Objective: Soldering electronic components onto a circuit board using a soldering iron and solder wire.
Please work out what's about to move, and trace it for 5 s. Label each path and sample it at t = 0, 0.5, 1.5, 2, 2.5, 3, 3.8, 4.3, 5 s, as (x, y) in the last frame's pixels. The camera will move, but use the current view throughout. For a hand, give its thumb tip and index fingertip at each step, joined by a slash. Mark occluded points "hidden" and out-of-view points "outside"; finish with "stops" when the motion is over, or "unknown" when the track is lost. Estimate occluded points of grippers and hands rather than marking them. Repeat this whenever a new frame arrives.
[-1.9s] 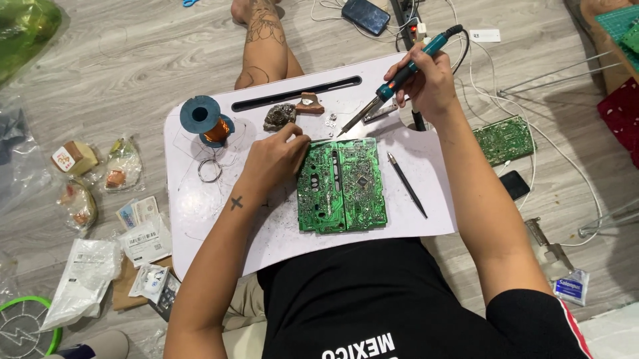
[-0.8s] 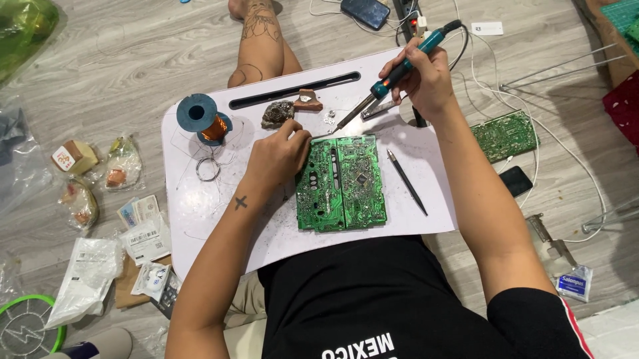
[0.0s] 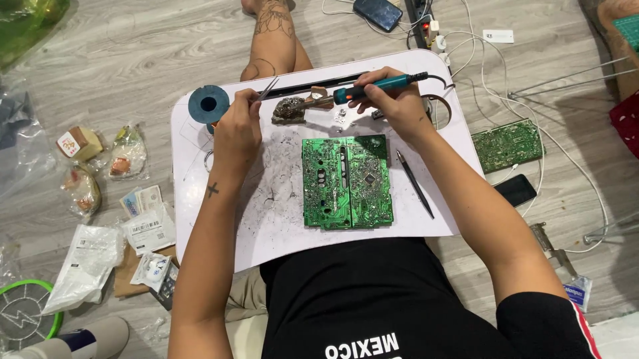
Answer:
metal tweezers: (264, 94) (267, 95) (284, 116) (282, 118) (262, 112) (274, 112) (278, 120) stops
left hand: (256, 104)/(255, 97) (258, 106)/(258, 101) (276, 118)/(274, 114) (272, 119)/(270, 116) (260, 115)/(258, 112) (265, 117)/(263, 115) (270, 122)/(269, 120) stops

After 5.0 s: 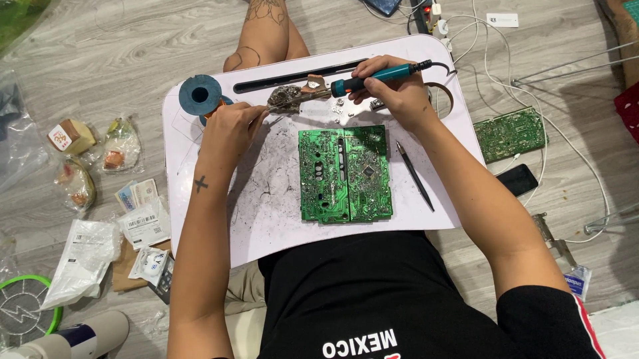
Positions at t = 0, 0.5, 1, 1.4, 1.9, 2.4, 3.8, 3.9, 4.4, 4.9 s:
teal soldering iron: (353, 84) (353, 84) (353, 86) (361, 80) (366, 74) (368, 73) (387, 71) stops
left hand: (265, 113)/(262, 111) (263, 113)/(262, 111) (264, 113)/(261, 112) (265, 112)/(263, 112) (265, 112)/(262, 114) (265, 114)/(263, 115) (285, 116)/(286, 112) stops
right hand: (363, 85)/(362, 78) (362, 86)/(361, 77) (361, 87)/(360, 79) (372, 78)/(370, 70) (378, 73)/(377, 65) (381, 72)/(380, 63) (416, 54)/(413, 57) stops

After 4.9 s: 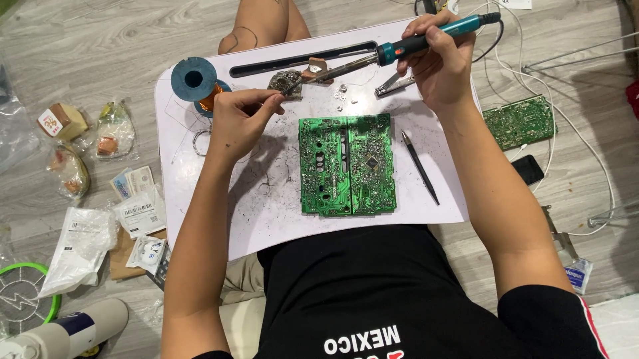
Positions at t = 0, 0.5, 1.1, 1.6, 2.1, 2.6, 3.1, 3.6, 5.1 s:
teal soldering iron: (396, 51) (396, 51) (397, 50) (399, 47) (393, 49) (391, 48) (392, 46) (403, 35) (411, 14)
right hand: (429, 33)/(427, 36) (428, 33)/(425, 35) (428, 32)/(426, 35) (432, 30)/(431, 29) (423, 32)/(420, 32) (421, 34)/(415, 33) (423, 32)/(419, 30) (434, 24)/(431, 22) (442, 17)/(428, 3)

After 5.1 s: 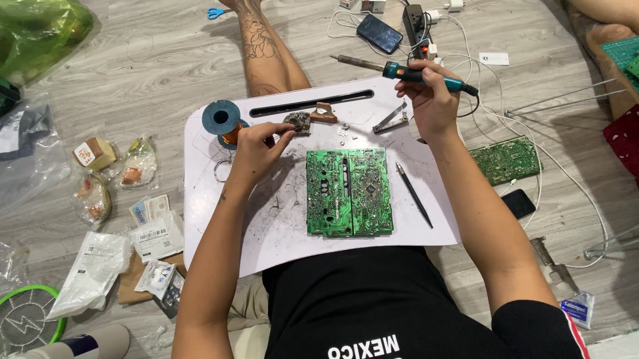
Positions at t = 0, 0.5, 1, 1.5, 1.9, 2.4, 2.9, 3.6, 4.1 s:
teal soldering iron: (401, 73) (400, 75) (397, 77) (396, 81) (396, 78) (379, 100) (366, 104) (378, 92) (369, 100)
metal tweezers: (292, 129) (292, 128) (290, 127) (290, 127) (280, 117) (284, 120) (286, 116) (279, 114) (280, 116)
left hand: (294, 134)/(294, 125) (293, 135)/(292, 125) (293, 134)/(292, 123) (291, 134)/(291, 123) (278, 126)/(278, 116) (285, 125)/(285, 116) (288, 123)/(283, 117) (281, 119)/(277, 116) (281, 121)/(278, 117)
right hand: (425, 75)/(414, 65) (423, 76)/(412, 69) (421, 78)/(410, 72) (419, 80)/(408, 77) (419, 80)/(409, 77) (402, 88)/(388, 95) (383, 97)/(371, 100) (398, 86)/(386, 90) (385, 96)/(374, 97)

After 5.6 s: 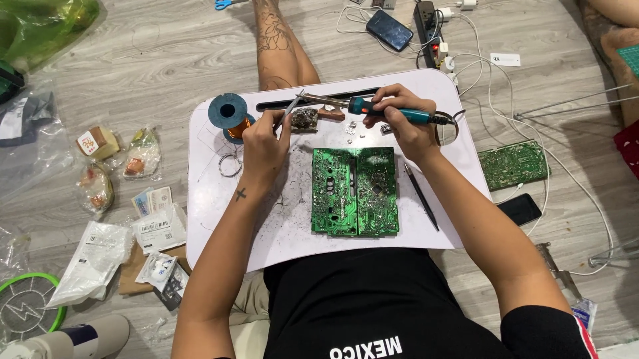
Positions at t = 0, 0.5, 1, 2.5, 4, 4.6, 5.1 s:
right hand: (385, 106)/(374, 108) (393, 100)/(382, 103) (388, 104)/(379, 105) (397, 103)/(384, 105) (392, 105)/(382, 106) (397, 101)/(388, 103) (393, 104)/(384, 106)

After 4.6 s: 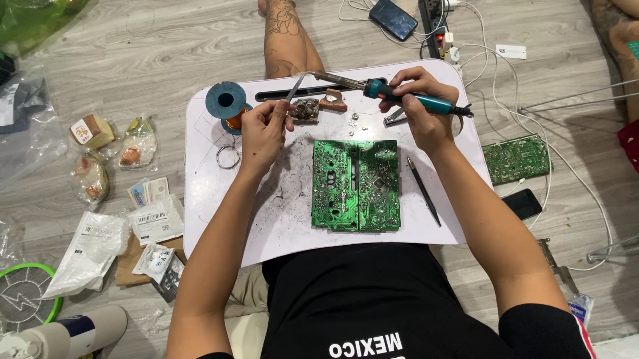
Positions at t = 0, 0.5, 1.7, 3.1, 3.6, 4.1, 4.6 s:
teal soldering iron: (384, 92) (380, 93) (384, 89) (389, 82) (419, 64) (475, 46) (471, 44)
metal tweezers: (294, 91) (294, 93) (279, 86) (243, 84) (271, 100) (284, 115) (286, 108)
left hand: (282, 98)/(294, 109) (286, 101)/(295, 109) (271, 94)/(281, 101) (236, 95)/(243, 98) (262, 107)/(262, 121) (286, 122)/(281, 123) (286, 120)/(284, 114)
right hand: (404, 91)/(394, 93) (399, 94)/(390, 96) (402, 84)/(392, 88) (384, 91)/(395, 79) (413, 69)/(423, 56) (481, 37)/(478, 39) (489, 34)/(476, 39)

